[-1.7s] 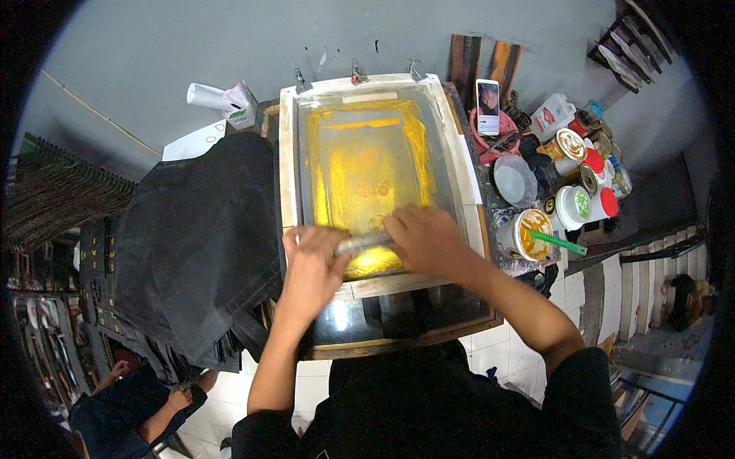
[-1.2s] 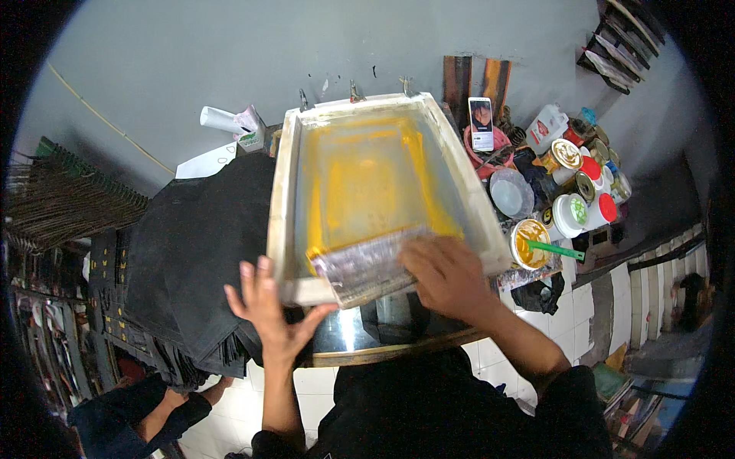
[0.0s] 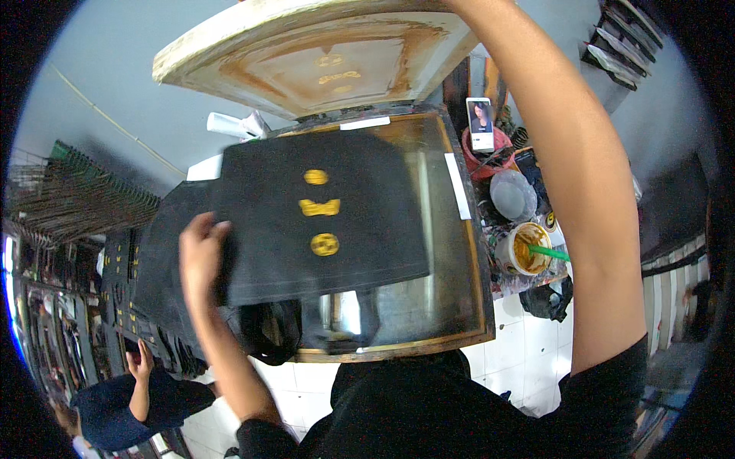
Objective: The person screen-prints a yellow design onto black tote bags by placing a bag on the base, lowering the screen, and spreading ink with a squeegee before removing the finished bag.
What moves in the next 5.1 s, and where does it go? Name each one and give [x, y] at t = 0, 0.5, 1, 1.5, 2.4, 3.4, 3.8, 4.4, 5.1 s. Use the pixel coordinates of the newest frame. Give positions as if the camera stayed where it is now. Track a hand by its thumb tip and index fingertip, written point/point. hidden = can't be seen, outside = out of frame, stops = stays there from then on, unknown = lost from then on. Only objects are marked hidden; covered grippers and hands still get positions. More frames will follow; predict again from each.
ink-stained squeegee: hidden hidden hidden outside outside [348, 233] [355, 283] [337, 128] [339, 204]
wooden printing screen: [333, 60] [315, 55] [316, 55] [317, 55] [321, 57] [355, 191] [361, 202] [360, 205] [355, 201]
black tote bag: [319, 213] [89, 332] [89, 332] [89, 332] [89, 332] hidden hidden hidden hidden
black tote bag: [233, 247] [251, 240] [206, 253] [362, 228] [374, 211] hidden hidden hidden hidden
left hand: [221, 230]/[209, 218] [292, 266]/[267, 231] [272, 275]/[271, 258] [448, 276]/[439, 251] [428, 162]/[377, 131] [329, 300]/[339, 303] [349, 312]/[346, 331] [332, 319]/[351, 321] [325, 217]/[319, 199]
right hand: outside outside outside outside outside [378, 248]/[375, 221] [385, 279]/[379, 267] [356, 132]/[345, 113] [355, 211]/[363, 194]

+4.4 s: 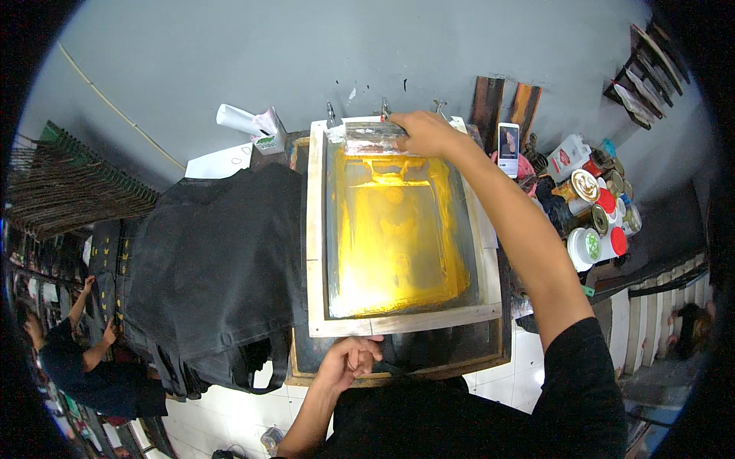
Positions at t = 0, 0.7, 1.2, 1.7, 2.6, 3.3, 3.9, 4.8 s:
ink-stained squeegee: [379, 139] [380, 223] [398, 305] [408, 72] hidden outside outside [405, 229]
wooden printing screen: [396, 224] [397, 221] [399, 222] [420, 172] [413, 75] [410, 72] [422, 72] [421, 204]
black tote bag: hidden hidden hidden [422, 255] [197, 295] [245, 289] stops
black tote bag: [216, 264] [216, 264] [216, 264] [216, 264] [216, 264] [390, 253] [398, 228] hidden
left hand: [361, 340]/[378, 341] [365, 236]/[361, 216] [362, 333]/[342, 287] [319, 254]/[268, 234] [234, 258]/[207, 221] [455, 223]/[430, 189] [459, 180]/[415, 143] [333, 313]/[339, 294]
right hand: [400, 147]/[389, 124] [395, 232]/[405, 215] [416, 311]/[415, 303] [460, 103]/[459, 70] outside outside outside [429, 247]/[435, 223]

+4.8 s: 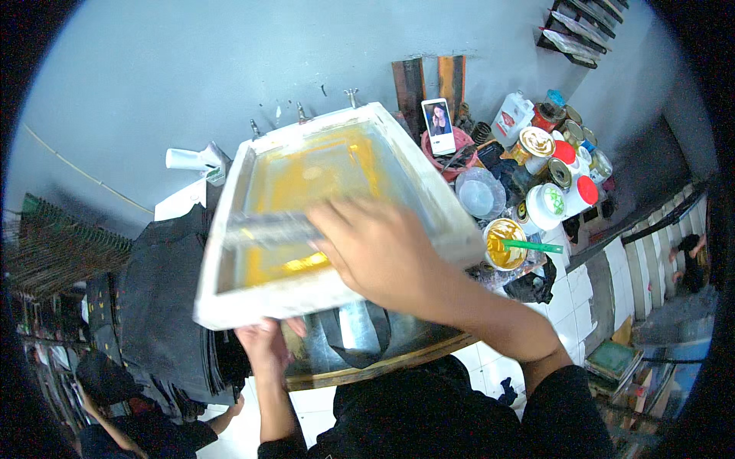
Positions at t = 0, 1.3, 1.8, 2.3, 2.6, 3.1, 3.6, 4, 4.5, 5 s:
ink-stained squeegee: [293, 227] [301, 154] [301, 197] [322, 291] [340, 297] [231, 140] [205, 25] hidden hidden hidden
wooden printing screen: [327, 201] [342, 225] [330, 225] [330, 225] [336, 222] [300, 181] [276, 84] [286, 68] [286, 63] [282, 70]
black tote bag: hidden hidden hidden hidden hidden [313, 259] [324, 234] [174, 297] [100, 390] [100, 390]
left hand: [265, 315]/[274, 298] [309, 344]/[326, 341] [285, 211]/[277, 191] [312, 303]/[305, 287] [317, 338]/[277, 300] [261, 270]/[201, 252] [260, 284]/[248, 289] [101, 347]/[102, 347] [196, 344]/[179, 333] [183, 340]/[179, 342]
right hand: [322, 239]/[321, 215] [312, 152]/[312, 136] [319, 199]/[322, 182] [348, 288]/[349, 276] [360, 301]/[353, 294] [284, 135]/[280, 110] outside outside outside outside

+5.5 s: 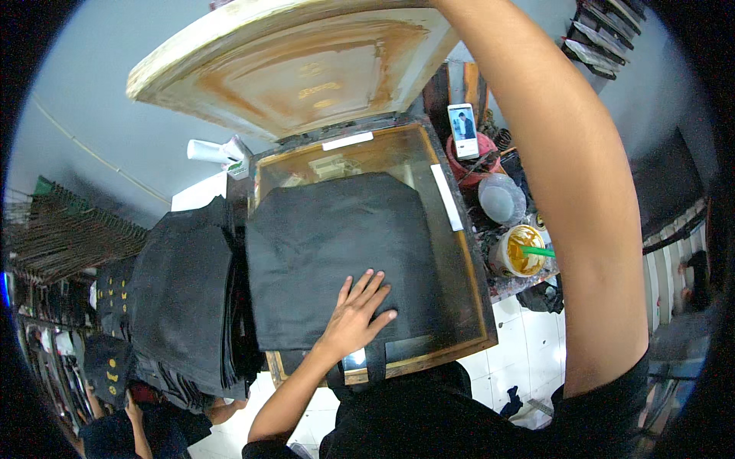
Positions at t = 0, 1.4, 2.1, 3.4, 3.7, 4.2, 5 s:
ink-stained squeegee: hidden outside [337, 240] [328, 154] [333, 161] [339, 225] [348, 284]
wooden printing screen: [308, 69] [298, 75] [362, 206] [363, 222] [363, 222] [363, 222] [359, 210]
black tote bag: [342, 262] [369, 222] hidden hidden hidden hidden hidden
left hand: [392, 314]/[384, 283] [417, 171]/[373, 144] [308, 320]/[313, 311] [330, 339]/[344, 338] [316, 300]/[326, 298] [327, 238]/[320, 223] [317, 327]/[248, 297]
right hand: outside outside [370, 252]/[364, 227] [346, 153]/[339, 133] [348, 168]/[350, 151] [361, 229]/[366, 214] [391, 290]/[374, 274]

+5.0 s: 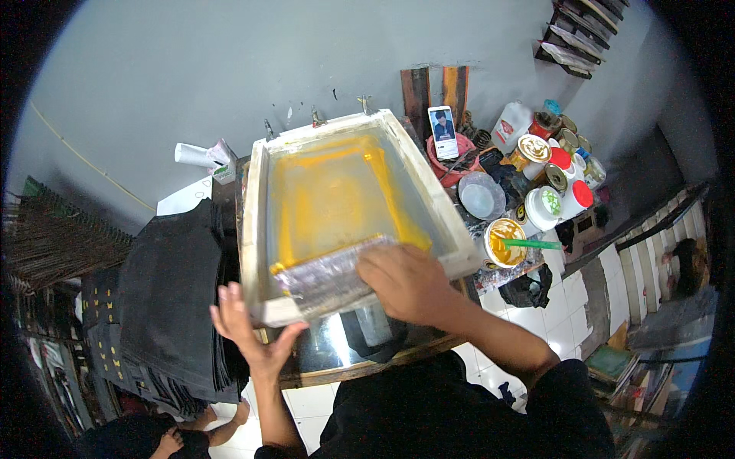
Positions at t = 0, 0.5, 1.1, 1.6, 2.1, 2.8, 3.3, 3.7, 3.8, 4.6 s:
ink-stained squeegee: [335, 275] [264, 14] hidden hidden hidden outside outside outside [281, 30] [343, 297]
wooden printing screen: [342, 207] [308, 89] [294, 72] [299, 67] [299, 71] [291, 75] [295, 75] [286, 85] [318, 104] [348, 219]
black tote bag: hidden [345, 225] [170, 293] [123, 340] [123, 340] hidden hidden hidden hidden hidden
black tote bag: [169, 296] [169, 296] [181, 294] [191, 292] [314, 289] [348, 232] [347, 227] [346, 224] [362, 216] hidden
left hand: [306, 323]/[237, 293] [290, 290]/[258, 291] [102, 354]/[102, 349] [224, 328]/[187, 312] [372, 300]/[352, 265] [400, 176]/[352, 149] unknown
right hand: [377, 281]/[361, 265] outside outside outside outside outside outside outside [318, 37]/[325, 34] [369, 297]/[365, 283]

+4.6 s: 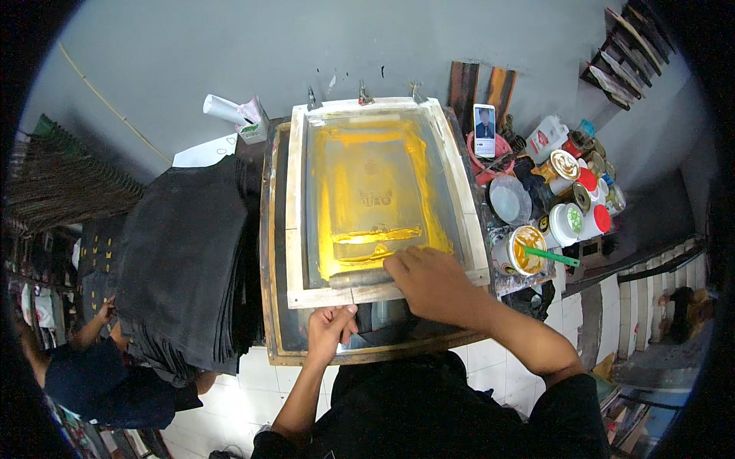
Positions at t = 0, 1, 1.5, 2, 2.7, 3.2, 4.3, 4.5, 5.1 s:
ink-stained squeegee: [372, 277] [357, 136] [362, 205] [383, 272] outside hidden hidden hidden outside
wooden printing screen: [379, 199] [379, 199] [379, 199] [381, 198] [383, 72] [357, 46] [367, 42] [361, 46] [371, 47]
black tote bag: hidden hidden hidden hidden [387, 199] [172, 257] [74, 344] stops
black tote bag: [184, 255] [184, 255] [184, 255] [184, 255] [184, 255] hidden [293, 248] [349, 231] [375, 211]
left hand: [352, 305]/[352, 324] [334, 209]/[340, 210] [350, 216]/[344, 199] [342, 308]/[312, 266] [297, 254]/[279, 258] [85, 311]/[85, 311] [341, 299]/[333, 261] [388, 265]/[377, 234] [437, 169]/[395, 132]
right hand: [398, 281]/[397, 266] [370, 141]/[377, 124] [385, 211]/[389, 197] [405, 279]/[398, 270] outside outside outside outside outside

